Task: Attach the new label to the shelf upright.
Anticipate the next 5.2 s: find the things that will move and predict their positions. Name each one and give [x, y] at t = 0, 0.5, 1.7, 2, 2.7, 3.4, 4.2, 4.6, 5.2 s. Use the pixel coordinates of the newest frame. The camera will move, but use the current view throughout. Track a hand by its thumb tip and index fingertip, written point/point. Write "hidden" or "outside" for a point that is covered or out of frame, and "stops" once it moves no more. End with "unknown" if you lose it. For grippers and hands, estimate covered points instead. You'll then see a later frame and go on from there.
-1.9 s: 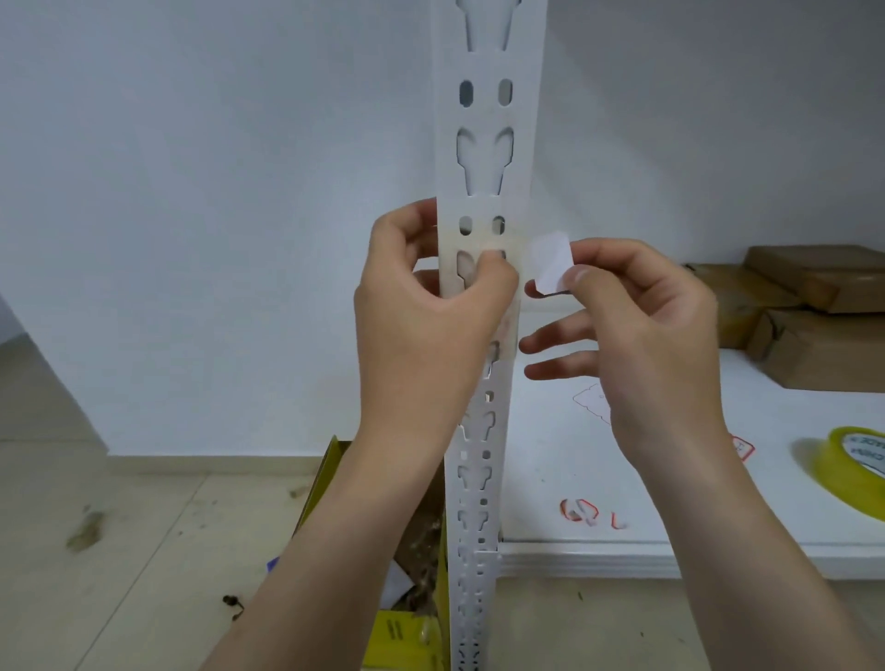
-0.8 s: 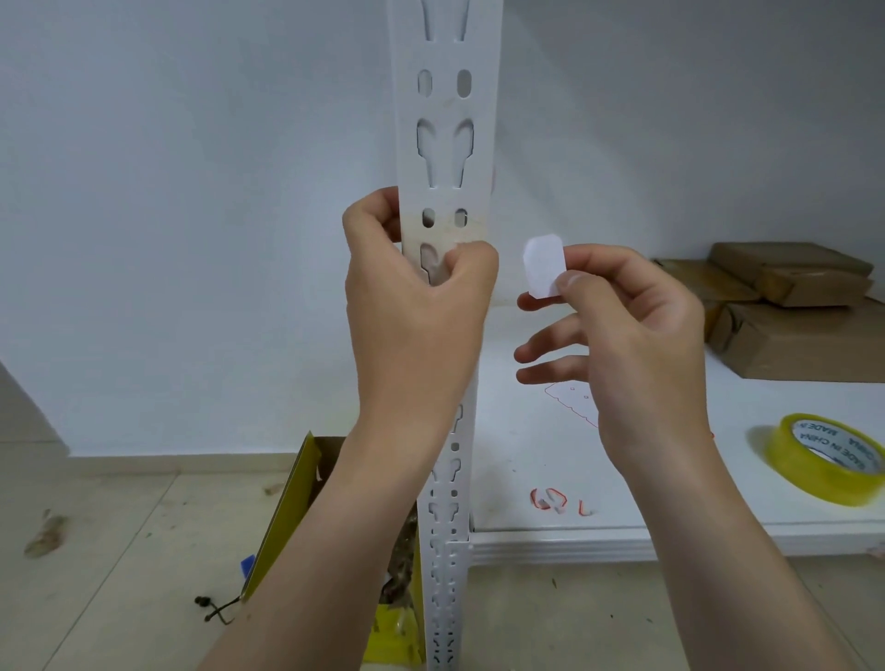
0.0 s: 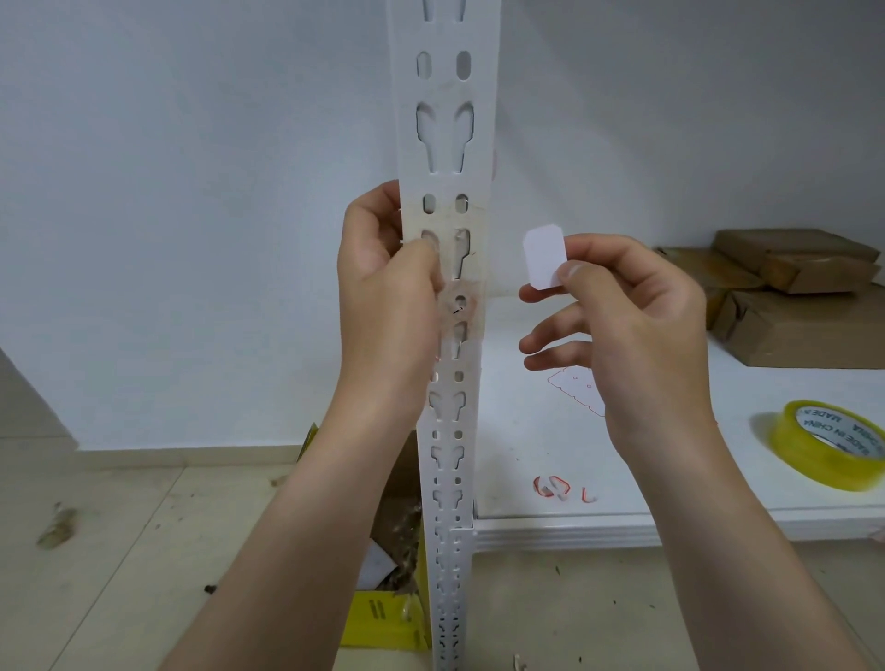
small white label with red border: [543, 256] [532, 264] [539, 265] [536, 265] [541, 269] [552, 265] [556, 268] stops
left hand: [419, 275]/[429, 204] [409, 252]/[387, 190] [441, 237]/[450, 195] [467, 213]/[443, 194] [469, 203]/[450, 191] [455, 248]/[448, 231] [460, 241]/[463, 234] [450, 239]/[452, 238] [453, 243]/[455, 225]
right hand: [566, 275]/[547, 262] [553, 282]/[532, 270] [558, 287]/[538, 272] [558, 285]/[540, 274] [562, 288]/[541, 277] [571, 286]/[551, 272] [578, 285]/[557, 275] stops

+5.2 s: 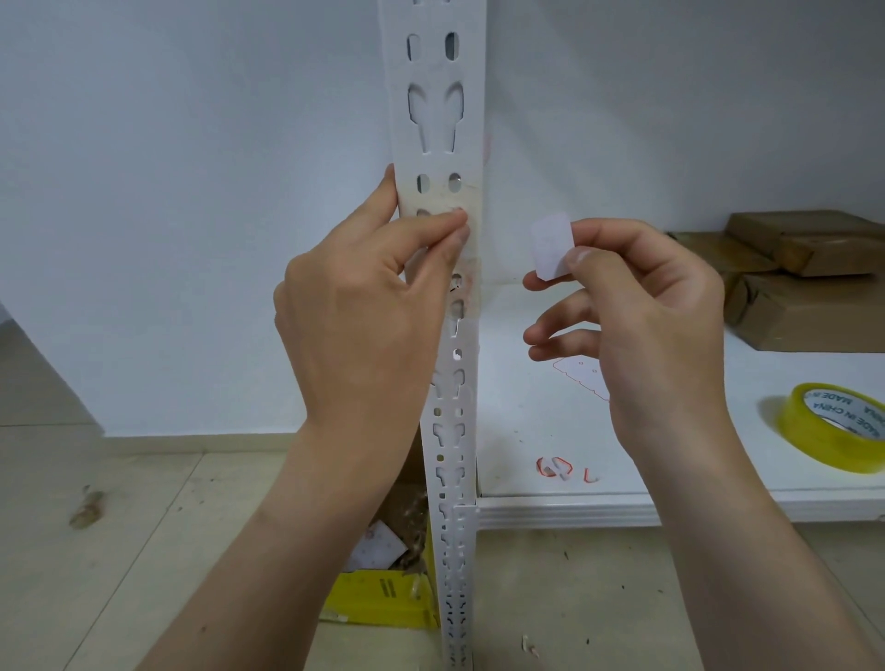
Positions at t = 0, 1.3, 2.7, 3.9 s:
small white label with red border: [553, 245] [552, 245] [545, 243] [535, 243]
left hand: [446, 223]/[449, 205] [444, 228]/[447, 218] [443, 230]/[442, 235] [447, 227]/[450, 213]

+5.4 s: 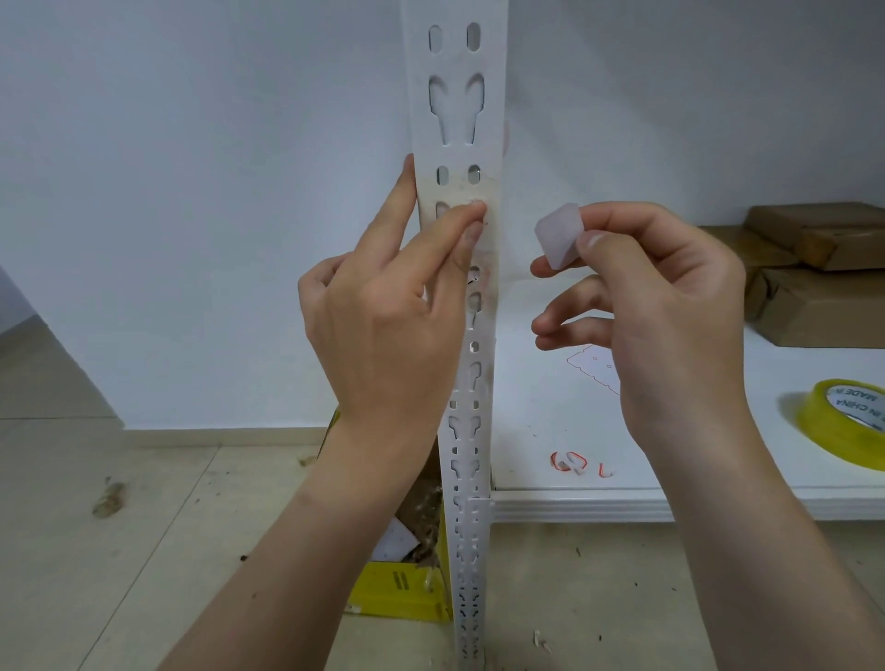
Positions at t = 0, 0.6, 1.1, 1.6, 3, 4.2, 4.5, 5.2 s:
small white label with red border: [560, 235] [546, 230] [508, 210] [461, 194] [468, 201] stops
left hand: [467, 221]/[472, 203] [439, 208]/[420, 239] [453, 187]/[471, 180] [434, 202]/[428, 157] [434, 196]/[438, 199] [436, 194]/[438, 221] [434, 194]/[436, 221] [435, 177]/[424, 158]
right hand: [586, 244]/[558, 236] [581, 233]/[555, 231] [538, 187]/[542, 219] [519, 173]/[492, 201] [504, 212]/[496, 230] [485, 195]/[486, 221] [481, 193]/[493, 223] [484, 168]/[496, 170]

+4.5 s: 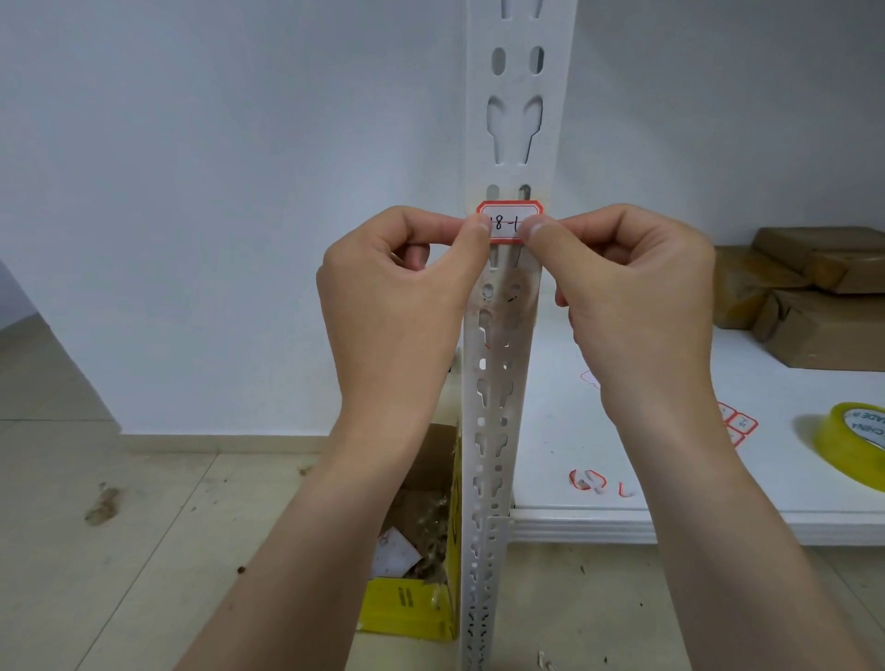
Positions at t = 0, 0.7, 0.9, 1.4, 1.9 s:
left hand: [482, 212]/[483, 239] [483, 195]/[468, 175] [470, 209]/[457, 179] [474, 225]/[455, 180] [468, 206]/[465, 177]
right hand: [529, 212]/[542, 242] [534, 188]/[545, 189] [538, 202]/[544, 195] [526, 224]/[541, 197] [545, 204]/[543, 205]

